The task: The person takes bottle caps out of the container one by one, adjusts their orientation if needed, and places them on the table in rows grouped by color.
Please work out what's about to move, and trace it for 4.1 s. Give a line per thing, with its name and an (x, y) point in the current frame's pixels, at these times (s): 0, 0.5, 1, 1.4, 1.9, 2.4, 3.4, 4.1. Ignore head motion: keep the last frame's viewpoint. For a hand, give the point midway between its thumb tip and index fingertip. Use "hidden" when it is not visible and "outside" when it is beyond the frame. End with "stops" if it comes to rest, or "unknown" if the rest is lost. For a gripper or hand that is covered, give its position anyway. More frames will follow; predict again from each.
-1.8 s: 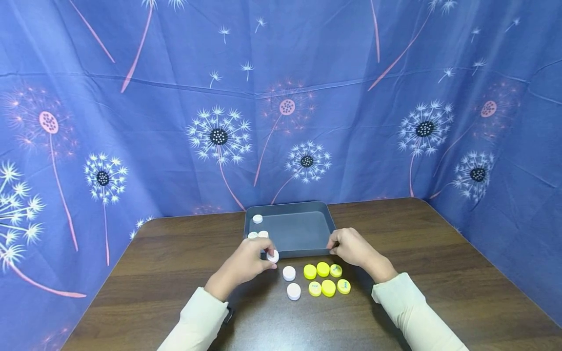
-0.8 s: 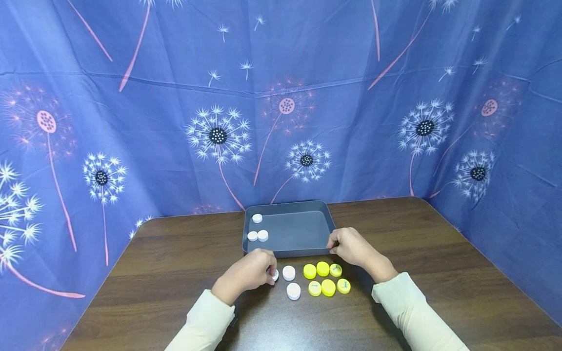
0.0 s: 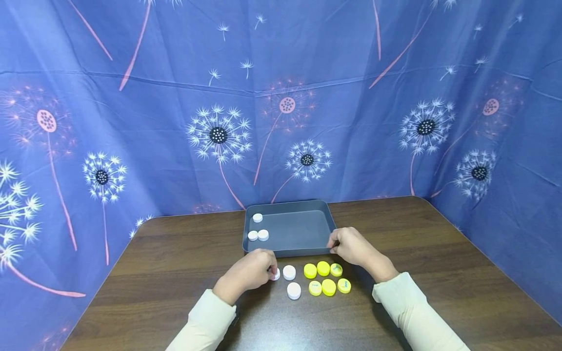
left hand: (278, 277) (282, 275) (298, 252) (287, 223) (275, 232) (271, 238) (271, 240) (280, 243)

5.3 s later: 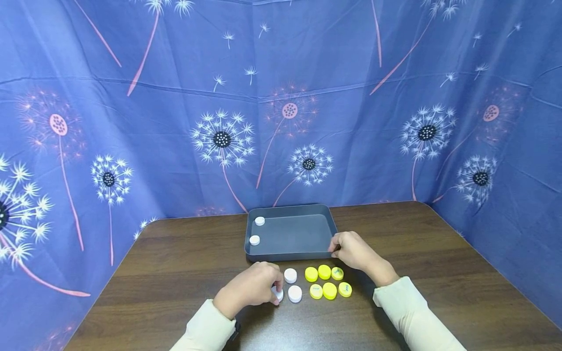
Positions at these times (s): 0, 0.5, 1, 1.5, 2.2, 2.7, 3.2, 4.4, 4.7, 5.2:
white bottle cap: (255, 240) (255, 240) (255, 240) (255, 240) (255, 240) (255, 240) (255, 240) (254, 241) (255, 239) (253, 225)
left hand: (282, 303) (284, 302) (283, 301) (285, 300) (274, 247) (265, 226) (263, 232) (263, 242) (263, 240) (264, 225)

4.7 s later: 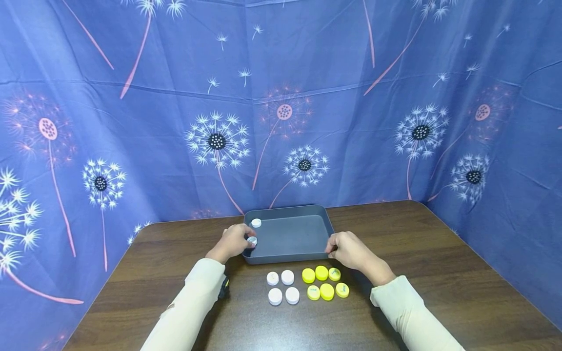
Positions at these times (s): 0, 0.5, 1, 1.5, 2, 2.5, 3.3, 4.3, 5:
white bottle cap: (252, 241) (250, 227) (253, 237) (258, 262) (258, 277) stops
left hand: (260, 243) (260, 227) (261, 239) (262, 269) (263, 285) (265, 287) (268, 274) (265, 211) (260, 217)

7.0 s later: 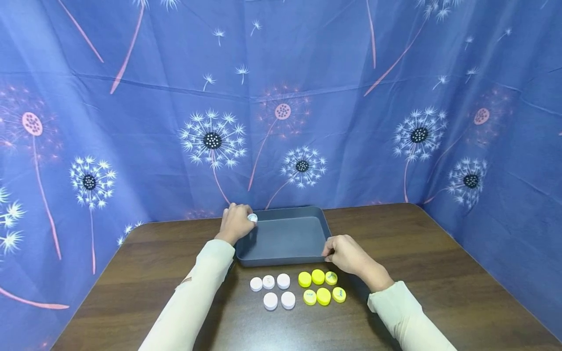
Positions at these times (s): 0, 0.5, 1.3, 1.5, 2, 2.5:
white bottle cap: (252, 218) (251, 223) (254, 276) (254, 285) (257, 303) (258, 304)
left hand: (257, 220) (262, 225) (258, 283) (257, 294) (258, 314) (259, 314)

